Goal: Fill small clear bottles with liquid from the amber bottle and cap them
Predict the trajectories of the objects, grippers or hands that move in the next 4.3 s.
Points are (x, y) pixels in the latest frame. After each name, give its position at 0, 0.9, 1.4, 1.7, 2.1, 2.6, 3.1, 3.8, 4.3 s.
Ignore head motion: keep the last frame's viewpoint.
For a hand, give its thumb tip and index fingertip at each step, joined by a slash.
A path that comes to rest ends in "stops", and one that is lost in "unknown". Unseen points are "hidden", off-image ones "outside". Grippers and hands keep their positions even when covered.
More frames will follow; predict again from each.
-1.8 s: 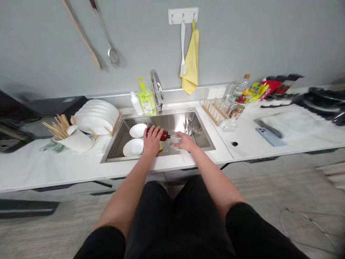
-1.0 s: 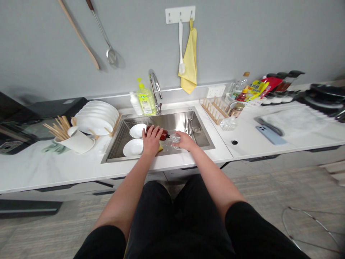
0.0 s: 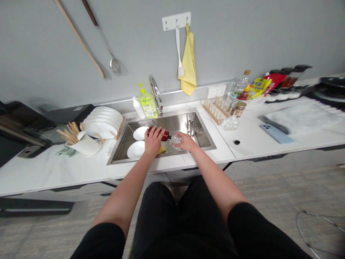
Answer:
amber bottle: (160, 135) (161, 132) (161, 131) (161, 130) (161, 130) (161, 129) (162, 128) stops
left hand: (159, 139)/(165, 130) (160, 136)/(166, 128) (160, 135)/(167, 127) (161, 134)/(168, 127) (161, 134)/(168, 126) (161, 133)/(169, 126) (162, 133)/(170, 127) stops

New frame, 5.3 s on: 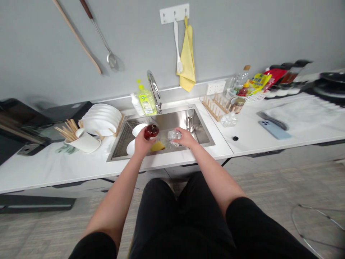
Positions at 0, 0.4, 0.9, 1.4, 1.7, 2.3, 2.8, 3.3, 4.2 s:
amber bottle: (151, 132) (96, 161) (78, 160) stops
small clear square bottle: (174, 136) (176, 136) (175, 137) (176, 137) (176, 137) (178, 145) (173, 174) (172, 185) (171, 192)
white pump cap with tube: hidden hidden hidden hidden (101, 149) (112, 150) (146, 176) (141, 189) (147, 201)
left hand: (155, 138)/(149, 127) (103, 161)/(93, 159) (89, 159)/(75, 162) (104, 151)/(101, 150) (107, 149)/(102, 148) (109, 154)/(111, 152) (146, 176)/(149, 174) (143, 189)/(144, 184) (150, 201)/(150, 196)

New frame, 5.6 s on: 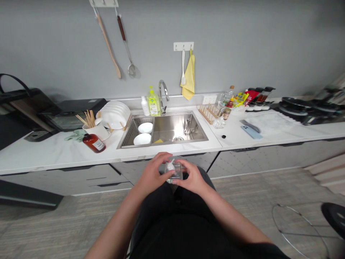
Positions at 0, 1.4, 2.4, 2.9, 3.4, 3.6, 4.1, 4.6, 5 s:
small clear square bottle: (174, 172) (182, 172) (180, 171) (180, 170) (205, 149) (217, 132) (220, 126) stops
white pump cap with tube: (170, 166) (178, 166) (177, 163) (177, 163) (208, 146) (221, 130) (224, 123) (224, 124) hidden
left hand: (171, 170)/(173, 156) (181, 171)/(178, 152) (182, 167)/(175, 150) (181, 168)/(175, 154) (161, 152)/(159, 147) (156, 146)/(155, 145) stops
right hand: (171, 183)/(174, 162) (179, 183)/(182, 160) (177, 181)/(179, 159) (176, 180)/(180, 159) (203, 153)/(207, 144) (218, 135)/(220, 129) (224, 129)/(224, 123) (223, 128)/(225, 124) (220, 129)/(226, 125)

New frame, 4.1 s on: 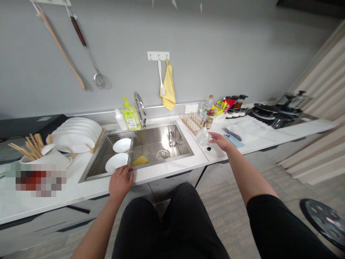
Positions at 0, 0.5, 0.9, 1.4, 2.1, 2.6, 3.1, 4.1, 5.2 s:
amber bottle: (40, 181) (40, 181) (40, 181) (40, 181) (36, 182) (154, 206) (155, 233) (156, 224) (160, 233)
small black bottle cap: (209, 148) (209, 148) (209, 148) (209, 148) (207, 148) (156, 189) (154, 238) (156, 222) (163, 223)
left hand: (132, 171)/(132, 168) (132, 171)/(132, 169) (132, 172)/(132, 169) (93, 180)/(88, 176) (54, 177)/(26, 184) (158, 220)/(152, 194) (164, 247)/(155, 212) (164, 237)/(154, 206) (169, 240)/(163, 208)
right hand: (208, 142)/(207, 134) (207, 140)/(208, 135) (204, 142)/(209, 136) (203, 152)/(210, 146) (203, 151)/(205, 150) (156, 192)/(156, 183) (160, 238)/(157, 226) (169, 214)/(165, 214) (166, 234)/(160, 212)

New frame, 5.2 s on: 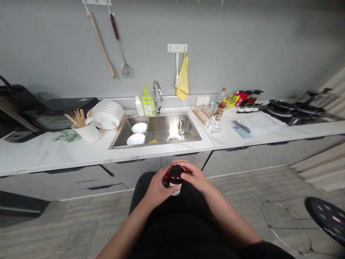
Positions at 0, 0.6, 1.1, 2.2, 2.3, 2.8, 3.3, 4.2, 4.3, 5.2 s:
amber bottle: (173, 179) (215, 134) (220, 130) (222, 130) (222, 130) (179, 154) (169, 164) (174, 158) (182, 153) hidden
small black bottle cap: (177, 170) (220, 129) (224, 124) (225, 124) (225, 124) (176, 147) (160, 155) (150, 151) (138, 146) (101, 151)
left hand: (179, 186)/(175, 167) (144, 148)/(141, 142) (137, 141)/(133, 138) (136, 140)/(132, 138) (136, 141)/(132, 139) (152, 143)/(151, 139) (163, 154)/(159, 159) (155, 150)/(154, 152) (143, 148)/(142, 147) (104, 152)/(98, 153)
right hand: (179, 176)/(174, 165) (210, 135)/(220, 129) (214, 130)/(221, 127) (215, 133)/(232, 130) (215, 133)/(229, 130) (177, 166)/(178, 148) (167, 176)/(164, 155) (173, 168)/(173, 149) (177, 161)/(182, 145) unknown

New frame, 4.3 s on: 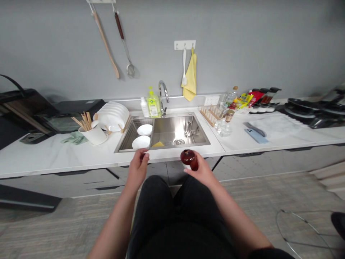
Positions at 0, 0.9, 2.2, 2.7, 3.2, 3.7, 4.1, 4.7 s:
amber bottle: (189, 160) hidden (205, 144) stops
small clear square bottle: (225, 129) (225, 129) (225, 129) (222, 142) (216, 164) (186, 179) (181, 187) (181, 184)
white pump cap with tube: hidden hidden hidden hidden (220, 159) (186, 170) (179, 177) (180, 179)
small black bottle cap: (142, 155) (106, 155) (102, 152) (105, 150) (109, 152) (107, 158) stops
left hand: (148, 155)/(147, 154) (109, 156)/(104, 157) (106, 152)/(100, 150) (109, 150)/(104, 147) (113, 153)/(107, 146) (174, 176)/(176, 163) (183, 182)/(182, 171) (182, 183)/(178, 160)

